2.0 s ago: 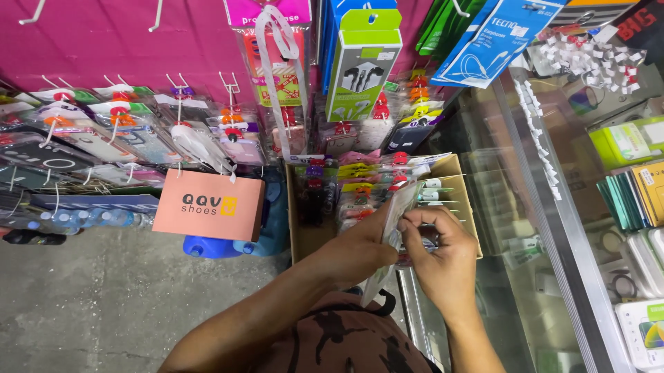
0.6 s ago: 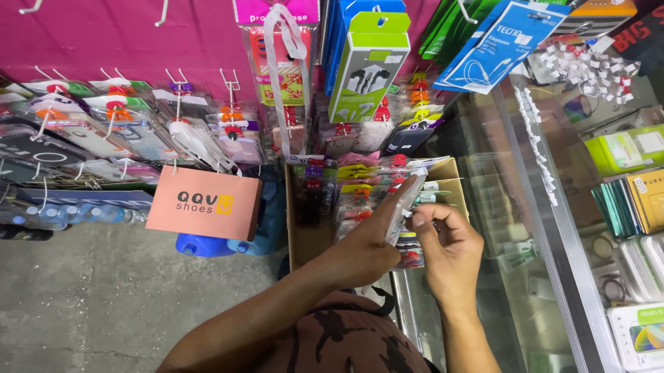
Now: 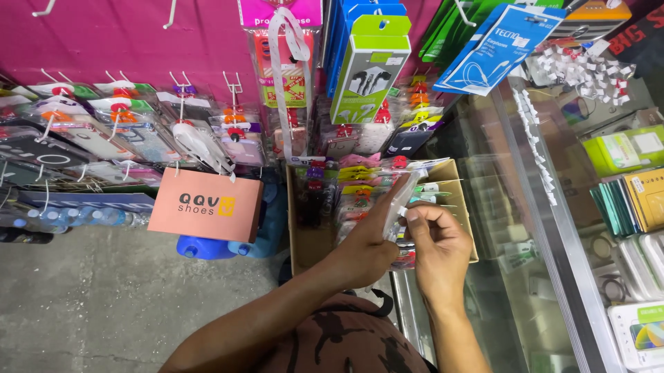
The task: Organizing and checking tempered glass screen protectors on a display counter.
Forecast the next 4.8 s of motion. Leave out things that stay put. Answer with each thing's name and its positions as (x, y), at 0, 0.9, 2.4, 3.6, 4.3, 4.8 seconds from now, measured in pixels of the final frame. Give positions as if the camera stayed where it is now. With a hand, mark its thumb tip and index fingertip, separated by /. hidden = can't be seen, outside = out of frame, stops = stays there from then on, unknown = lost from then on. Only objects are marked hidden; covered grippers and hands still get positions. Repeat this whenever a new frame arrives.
white and green glass screen protector pack: (399, 210) (396, 207) (351, 229) (323, 238) (347, 251) (446, 267)
left hand: (389, 250)/(410, 178) (388, 247)/(403, 171) (351, 245)/(363, 205) (322, 249)/(333, 217) (344, 259)/(361, 232) (440, 260)/(451, 232)
right hand: (412, 213)/(409, 214) (410, 216)/(407, 211) (561, 187)/(546, 193) (547, 135)/(553, 137) (584, 144)/(582, 138) (445, 317)/(440, 323)

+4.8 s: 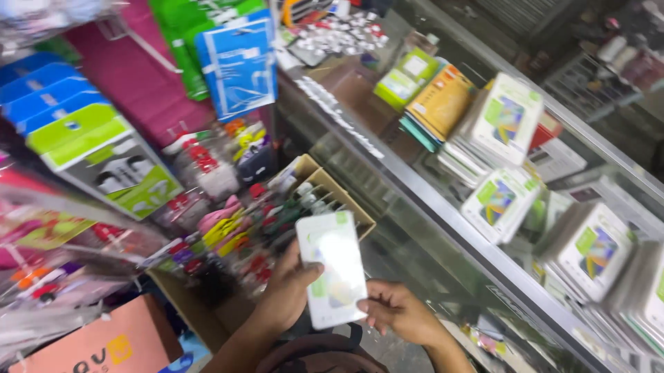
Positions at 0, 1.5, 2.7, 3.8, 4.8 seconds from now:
white and green glass screen protector pack: (332, 268) (495, 207) stops
white and green glass screen protector pack: (592, 252) (577, 261) (315, 245) (267, 258) (264, 267)
left hand: (322, 269)/(319, 235) (465, 269)/(473, 238) (320, 282)/(320, 220) (285, 299)/(271, 226) (285, 299)/(271, 230)
right hand: (358, 309)/(360, 315) (539, 295)/(548, 282) (330, 249)/(327, 237) (283, 257)/(282, 248) (283, 258)/(283, 251)

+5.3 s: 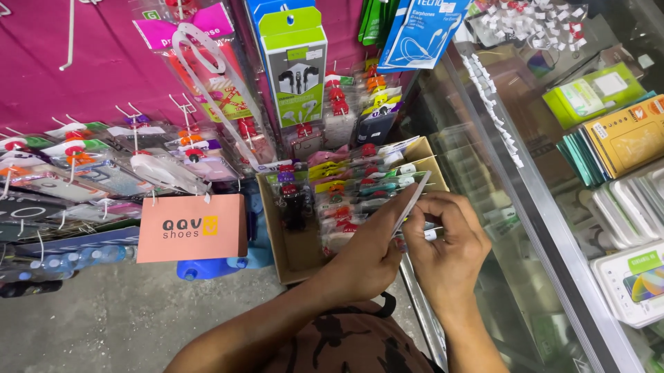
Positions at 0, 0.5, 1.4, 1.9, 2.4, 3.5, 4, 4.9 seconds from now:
white and green glass screen protector pack: (411, 204) (410, 214) (394, 217) (391, 216) (389, 212) (328, 233) (325, 231) (366, 240)
left hand: (397, 247)/(414, 185) (396, 247)/(416, 192) (379, 253)/(399, 192) (382, 252)/(396, 193) (382, 249)/(397, 196) (330, 241)/(341, 217) (325, 239)/(339, 211) (361, 236)/(366, 210)
right hand: (414, 210)/(421, 203) (416, 215)/(425, 204) (402, 214)/(406, 210) (411, 210)/(413, 210) (403, 207)/(405, 202) (513, 88)/(515, 91) (503, 90)/(507, 91) (494, 178)/(487, 167)

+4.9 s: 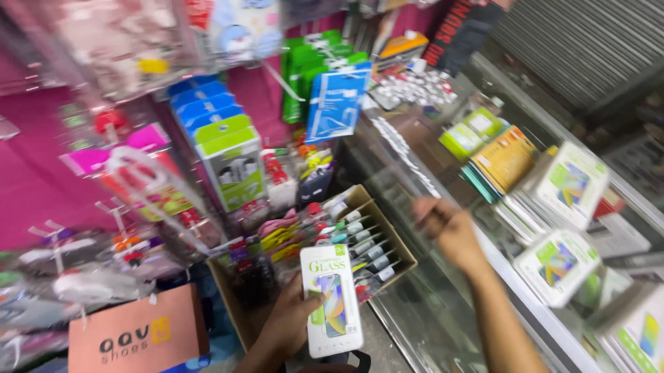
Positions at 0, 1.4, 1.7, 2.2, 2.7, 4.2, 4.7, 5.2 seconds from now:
white and green glass screen protector pack: (331, 300) (554, 274) stops
white tempered glass pack with hammer picture: hidden (648, 336) (643, 339) (497, 315) (435, 266) (343, 247) (339, 252) (326, 252)
left hand: (326, 297)/(325, 270) (511, 330)/(530, 282) (529, 335)/(536, 287) (486, 319)/(503, 315) (418, 296)/(438, 250) (337, 290)/(341, 230) (331, 299)/(332, 239) (325, 294)/(328, 241)
right hand: (424, 216)/(416, 207) (595, 364)/(634, 350) (601, 372)/(614, 363) outside/(473, 367) (447, 277)/(446, 267) (351, 253)/(349, 243) (342, 254)/(346, 250) (335, 257)/(332, 249)

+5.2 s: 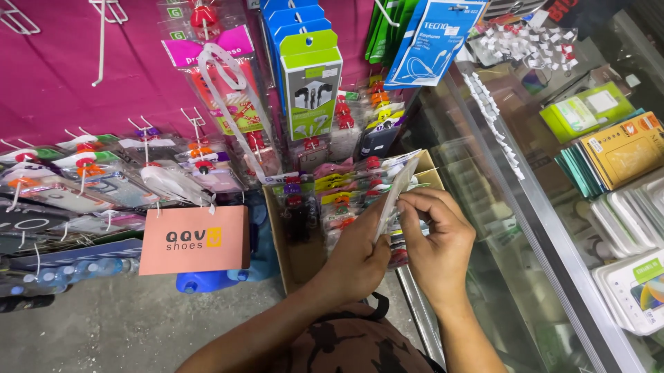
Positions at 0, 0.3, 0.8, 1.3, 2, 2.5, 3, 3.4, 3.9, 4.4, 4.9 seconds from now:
white tempered glass pack with hammer picture: (395, 199) (394, 202) (377, 201) (379, 227) (380, 214) (382, 213) (383, 213) (374, 211) (383, 212) (375, 209) (375, 209)
left hand: (384, 240)/(400, 189) (378, 243)/(397, 186) (368, 240)/(380, 187) (370, 239)/(378, 213) (371, 237)/(387, 213) (376, 241)/(390, 195) (372, 245)/(378, 198) (368, 243)/(382, 192) (371, 242)/(380, 195) (365, 239)/(380, 191) (365, 241)/(379, 194)
right hand: (403, 206)/(403, 197) (398, 205)/(401, 201) (388, 203)/(388, 197) (415, 203)/(427, 186) (395, 229)/(392, 220) (389, 225)/(388, 217) (388, 223)/(386, 216) (382, 222)/(381, 214) (384, 221)/(387, 215) (380, 220)/(378, 213) (379, 219)/(381, 214)

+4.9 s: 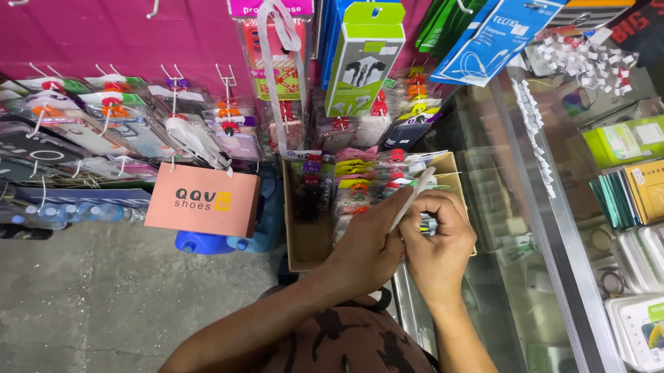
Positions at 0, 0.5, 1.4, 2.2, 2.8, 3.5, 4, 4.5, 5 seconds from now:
white tempered glass pack with hammer picture: (412, 199) (412, 201) (409, 203) (409, 207) (411, 207) (403, 227) (402, 222) (404, 233) (419, 245)
small white sticker: hidden hidden hidden hidden hidden hidden (406, 215) (414, 221) (432, 231)
left hand: (397, 229)/(422, 184) (398, 229)/(420, 187) (393, 233)/(417, 190) (397, 234)/(418, 193) (400, 231)/(420, 197) (391, 235)/(413, 209) (393, 231)/(408, 208) (394, 238)/(409, 214) (405, 246)/(419, 230)
right hand: (412, 210)/(416, 205) (414, 214)/(413, 208) (409, 214)/(411, 211) (411, 218)/(415, 212) (411, 220)/(418, 212) (414, 228)/(419, 224) (406, 222)/(411, 218) (416, 226)/(417, 226) (438, 237)/(435, 236)

